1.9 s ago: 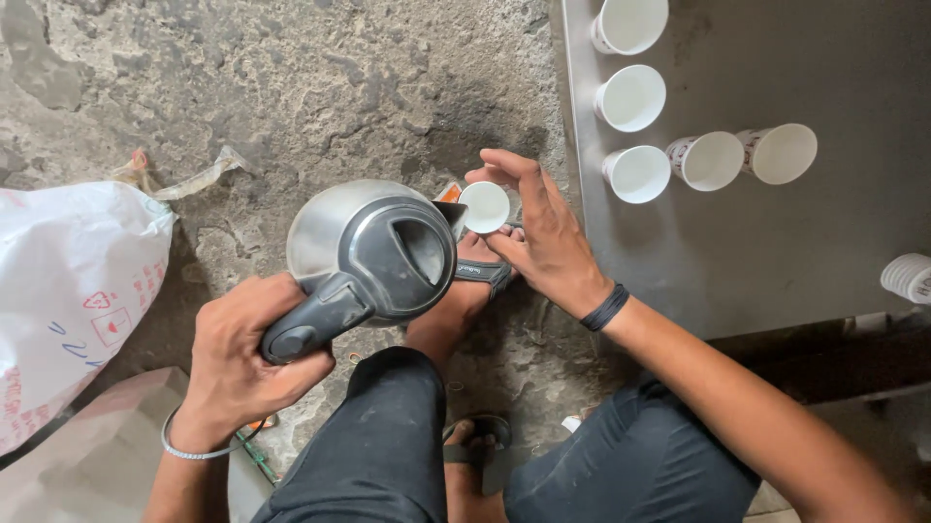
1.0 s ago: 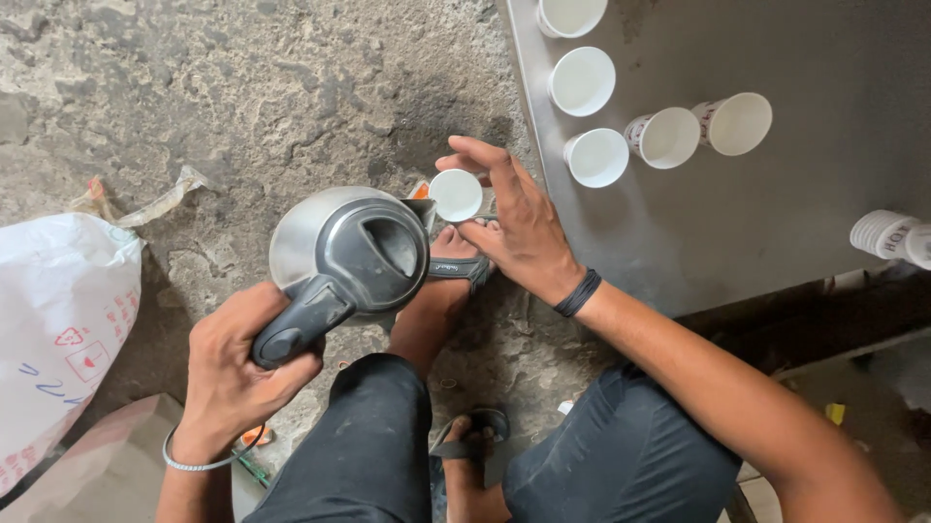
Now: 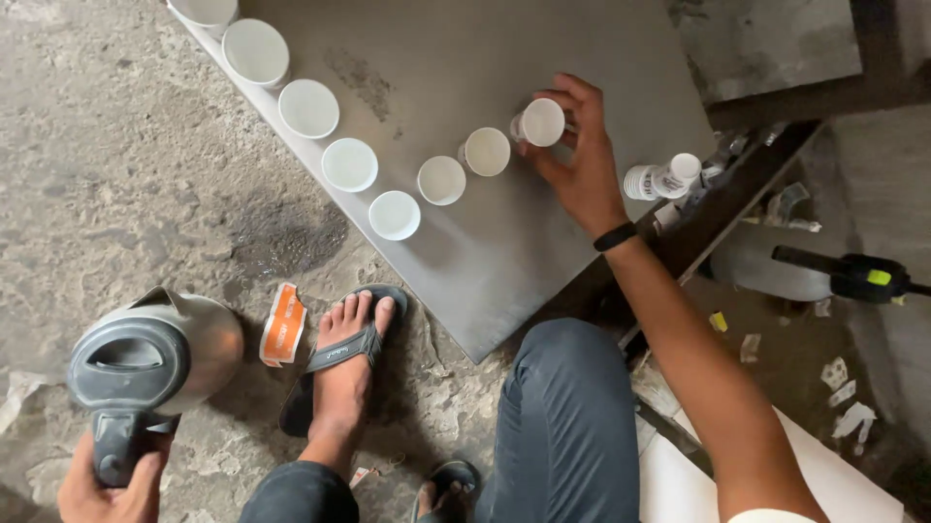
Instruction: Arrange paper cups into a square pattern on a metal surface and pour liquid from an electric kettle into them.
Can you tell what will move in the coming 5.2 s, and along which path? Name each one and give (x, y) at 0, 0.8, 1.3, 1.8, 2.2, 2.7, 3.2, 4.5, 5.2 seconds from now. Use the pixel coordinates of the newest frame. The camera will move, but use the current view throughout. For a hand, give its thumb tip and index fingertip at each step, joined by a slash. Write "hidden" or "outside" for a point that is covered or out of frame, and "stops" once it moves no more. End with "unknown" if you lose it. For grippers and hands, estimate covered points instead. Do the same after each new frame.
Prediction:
steel electric kettle: (150, 357) (157, 357) (172, 357) (157, 354) (142, 348) (137, 398) (127, 422) (144, 359) (134, 364)
white paper cup: (540, 123) (520, 132) stops
small printed paper cup: (678, 173) (682, 170) (685, 168) (430, 312) (295, 432) (252, 314) (205, 320) (545, 193) (518, 187)
left hand: (155, 449)/(130, 426) (162, 445)/(145, 417) (190, 429)/(172, 411) (168, 427)/(151, 413) (155, 430)/(133, 418) (125, 497)/(93, 495) (136, 499)/(96, 490) (150, 443)/(126, 443) (144, 441)/(118, 435)
right hand: (528, 149)/(562, 78) (615, 158)/(650, 115) (665, 181)/(703, 142) (418, 345)/(434, 294) (296, 452)/(269, 414) (243, 347)/(236, 296) (224, 331)/(188, 299) (529, 205)/(563, 176) (507, 207)/(540, 160)

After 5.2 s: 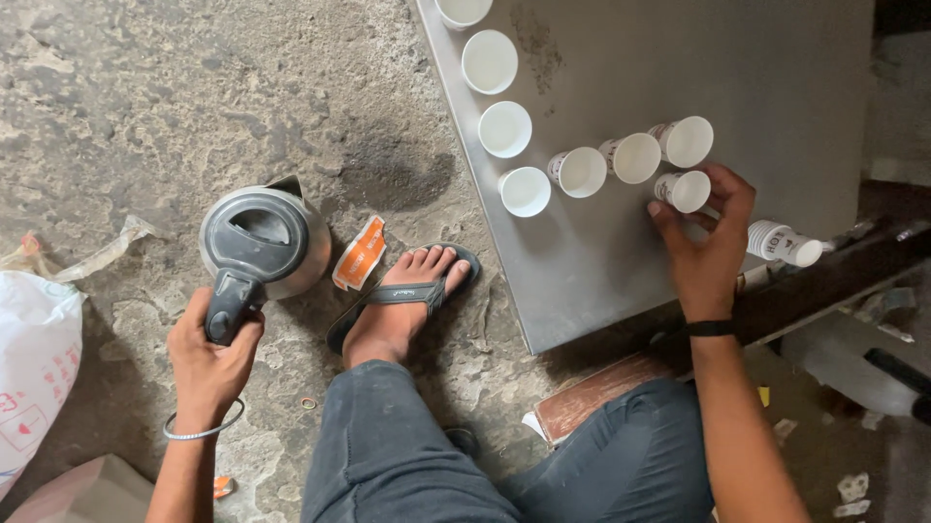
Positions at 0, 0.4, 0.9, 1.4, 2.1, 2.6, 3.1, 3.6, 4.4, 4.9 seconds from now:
steel electric kettle: (263, 245) (269, 244) (268, 243) (275, 269) (314, 292) (315, 292) (321, 280) (273, 240) stops
small printed paper cup: (794, 248) (827, 255) (880, 266) (415, 284) (405, 233) (404, 234) (420, 233) (673, 252) (713, 228) (713, 229)
small printed paper cup: hidden hidden (805, 244) (805, 244) (805, 244) (805, 244) (805, 244) (805, 244) (805, 244) (842, 256)
left hand: (255, 316)/(235, 304) (262, 318)/(241, 302) (260, 315)/(241, 298) (249, 354)/(233, 333) (288, 371)/(264, 348) (289, 369)/(270, 347) (284, 371)/(269, 343) (260, 315)/(241, 302) (256, 314)/(233, 314) (261, 316)/(238, 314)
right hand: (652, 207)/(707, 169) (790, 257)/(836, 242) (848, 265)/(913, 242) (411, 319)/(402, 279) (409, 254)/(403, 189) (409, 254)/(403, 187) (418, 251)/(423, 186) (635, 270)/(698, 221) (678, 243)/(746, 200) (790, 255)/(849, 238)

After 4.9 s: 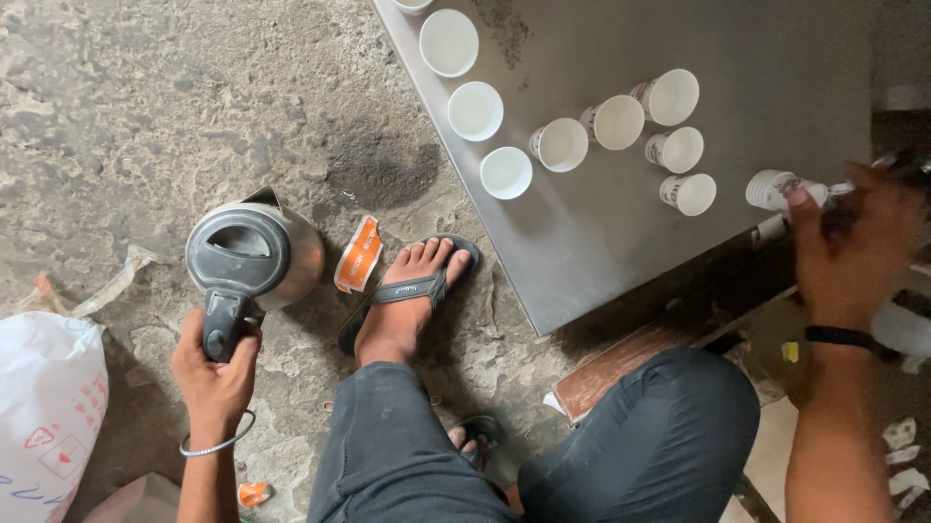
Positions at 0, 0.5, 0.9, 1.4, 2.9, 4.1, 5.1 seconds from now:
steel electric kettle: (253, 259) (254, 259) (268, 262) (302, 300) (305, 298) (233, 255) (244, 256)
small printed paper cup: (836, 205) (873, 211) (550, 245) (395, 225) (388, 234) (642, 233) (633, 230)
left hand: (249, 332)/(226, 333) (250, 334)/(226, 330) (254, 348)/(232, 330) (261, 405)/(240, 380) (276, 386)/(254, 365) (232, 332)/(214, 328) (246, 330)/(222, 325)
right hand: (786, 208)/(849, 183) (855, 235)/(873, 215) (545, 278)/(561, 244) (405, 242)/(396, 189) (401, 250)/(384, 188) (617, 247)/(652, 211) (779, 222)/(833, 190)

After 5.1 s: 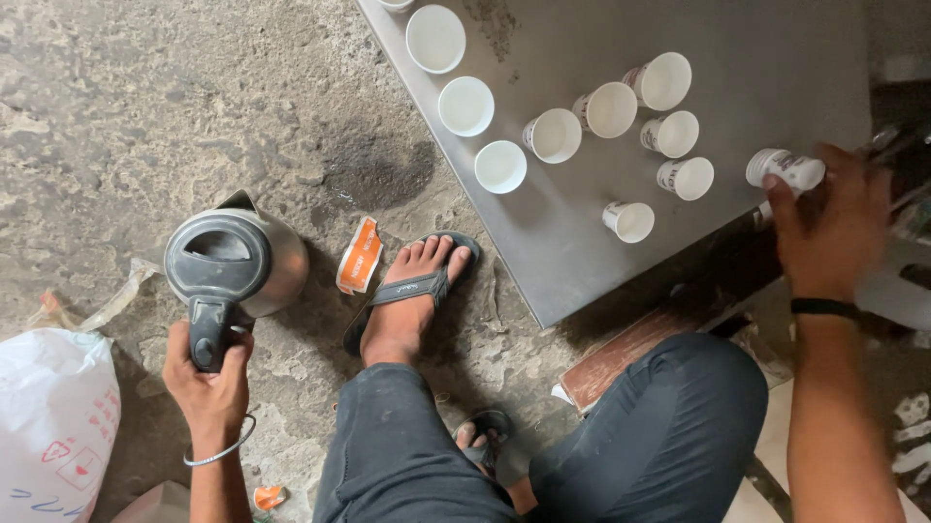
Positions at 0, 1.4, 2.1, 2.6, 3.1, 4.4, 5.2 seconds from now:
steel electric kettle: (233, 266) (296, 313) (301, 314) (306, 305) (256, 276) (239, 275) (242, 273)
small printed paper cup: (799, 173) (372, 247) (382, 246) (389, 238) (494, 254) (577, 253) (577, 253)
left hand: (240, 340)/(215, 336) (264, 413)/(236, 393) (288, 399)/(262, 378) (283, 399)/(258, 377) (246, 374)/(223, 358) (223, 347)/(208, 342) (228, 347)/(210, 340)
right hand: (776, 202)/(831, 166) (378, 267)/(372, 207) (394, 258)/(371, 205) (406, 260)/(382, 199) (493, 277)/(495, 224) (749, 193)/(793, 156) (623, 255)/(633, 208)

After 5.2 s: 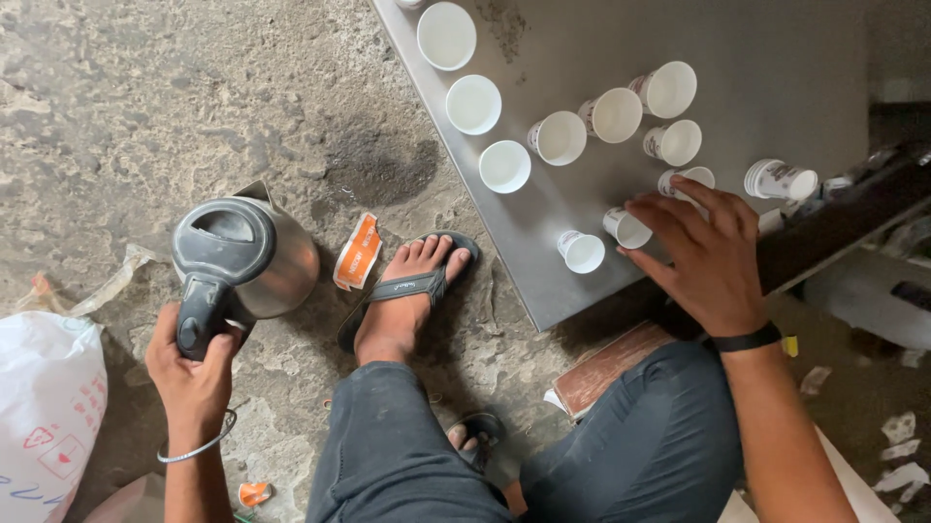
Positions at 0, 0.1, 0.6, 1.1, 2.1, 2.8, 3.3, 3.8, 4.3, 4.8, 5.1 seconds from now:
steel electric kettle: (244, 259) (239, 258) (236, 260) (236, 259) (237, 260) (239, 258) (238, 259) (242, 260) (244, 262) (271, 278) (295, 306)
small printed paper cup: (628, 227) (629, 226) (649, 214) stops
small printed paper cup: (580, 251) (580, 251) (580, 251) (584, 250) (605, 236) stops
small printed paper cup: (791, 182) (791, 182) (791, 182) (791, 182) (791, 182) (791, 182) (791, 182) (794, 185) (830, 189) (477, 272) (397, 236)
left hand: (226, 332)/(208, 324) (218, 333)/(204, 327) (218, 330)/(204, 325) (219, 329)/(201, 324) (220, 329)/(200, 327) (221, 327)/(194, 323) (221, 328)/(197, 324) (224, 330)/(201, 328) (230, 332)/(210, 327) (244, 364)/(220, 343) (252, 402)/(232, 375)
right hand: (624, 255)/(636, 208) (629, 249)/(634, 208) (619, 251)/(645, 197) (589, 273)/(585, 235) (785, 206)/(813, 172) (657, 245)/(660, 203) (653, 248)/(687, 183) (783, 210)/(820, 186) (824, 202)/(870, 171) (475, 305)/(490, 281) (398, 256)/(406, 208)

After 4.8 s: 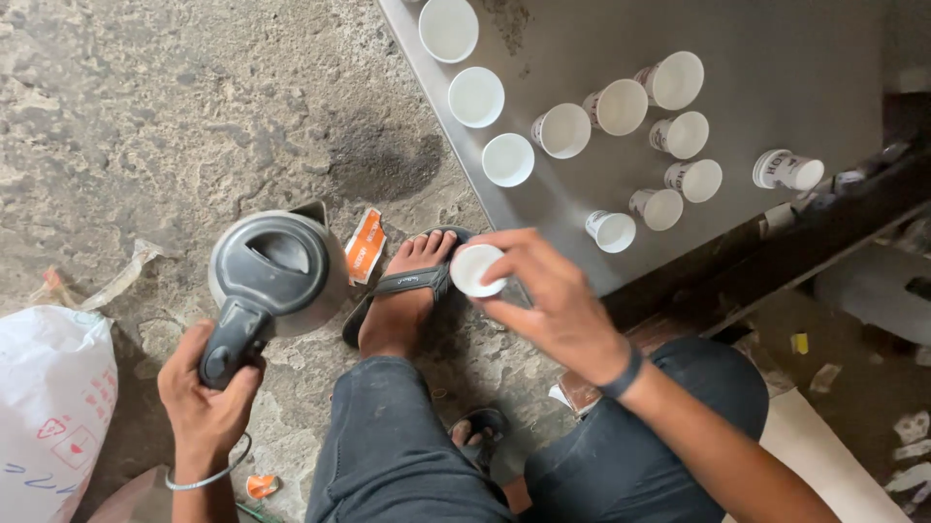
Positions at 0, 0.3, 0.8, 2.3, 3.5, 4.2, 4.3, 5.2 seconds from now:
steel electric kettle: (276, 276) (300, 304) (305, 301) (231, 262) (244, 257) (242, 257) (252, 257) (302, 309)
small printed paper cup: (479, 270) (400, 234) (377, 240) (567, 258) stops
small printed paper cup: (797, 173) (797, 173) (797, 173) (797, 173) (804, 181) (828, 195) (786, 200) (385, 253)
left hand: (250, 361)/(226, 340) (258, 398)/(237, 372) (285, 388)/(259, 363) (225, 334)/(213, 326) (232, 330)/(217, 322) (230, 326)/(219, 317) (240, 329)/(224, 319) (269, 408)/(244, 386)
right hand: (478, 303)/(493, 279) (401, 254)/(409, 206) (397, 255)/(368, 201) (565, 275)/(567, 243) (769, 193)/(820, 157) (810, 202)/(856, 161) (777, 219)/(809, 186) (389, 274)/(374, 204)

